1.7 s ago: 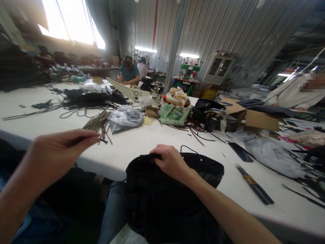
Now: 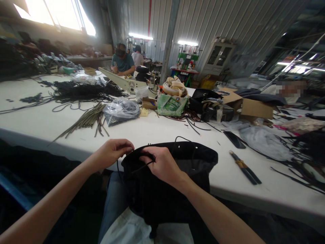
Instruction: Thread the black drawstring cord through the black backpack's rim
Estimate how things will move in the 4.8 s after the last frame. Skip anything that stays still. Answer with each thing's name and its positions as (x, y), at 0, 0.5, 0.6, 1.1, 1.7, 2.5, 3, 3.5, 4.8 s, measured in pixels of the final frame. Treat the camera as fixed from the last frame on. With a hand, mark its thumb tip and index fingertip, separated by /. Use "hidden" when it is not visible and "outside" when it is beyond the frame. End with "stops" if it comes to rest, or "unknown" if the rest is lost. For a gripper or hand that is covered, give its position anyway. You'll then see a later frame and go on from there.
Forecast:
black backpack: (168, 186) (169, 188) (168, 188) (173, 174) (172, 173) (169, 180) (166, 182) (166, 182) (172, 188)
black drawstring cord: (137, 168) (137, 170) (136, 173) (142, 177) (142, 186) (137, 190) (191, 155) (212, 160) (170, 177)
left hand: (133, 149)/(133, 152) (130, 147)/(131, 150) (130, 146)/(131, 150) (132, 153)/(135, 156) (127, 163)/(130, 165) (129, 163)/(135, 154) (114, 154)/(121, 149) (112, 139)/(119, 137) (152, 152)/(150, 144)
right hand: (141, 158)/(136, 154) (142, 159)/(136, 156) (142, 160)/(137, 157) (144, 166)/(137, 161) (142, 173)/(133, 166) (140, 170)/(136, 176) (210, 150)/(209, 153) (241, 153)/(233, 156) (170, 165)/(164, 165)

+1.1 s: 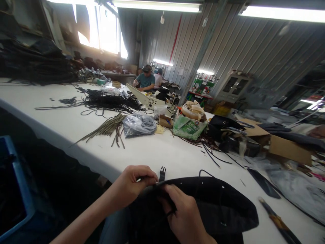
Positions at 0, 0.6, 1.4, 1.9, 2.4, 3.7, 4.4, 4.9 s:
black backpack: (196, 217) (197, 217) (193, 226) (189, 228) (189, 228) (199, 240) (192, 236) (189, 233)
black drawstring cord: (164, 214) (164, 227) (158, 231) (222, 198) (252, 214) (196, 222) (193, 218) (193, 215)
left hand: (156, 180)/(158, 183) (149, 190)/(151, 193) (150, 191)/(156, 180) (139, 177)/(141, 171) (151, 166)/(152, 162) (179, 184)/(174, 172) (177, 181)/(173, 179) (177, 179)/(173, 178)
right hand: (164, 197)/(157, 189) (162, 207)/(154, 196) (161, 204)/(156, 210) (250, 200)/(247, 202) (299, 218)/(285, 218) (195, 205)/(188, 203) (195, 200)/(188, 199) (193, 198)/(185, 195)

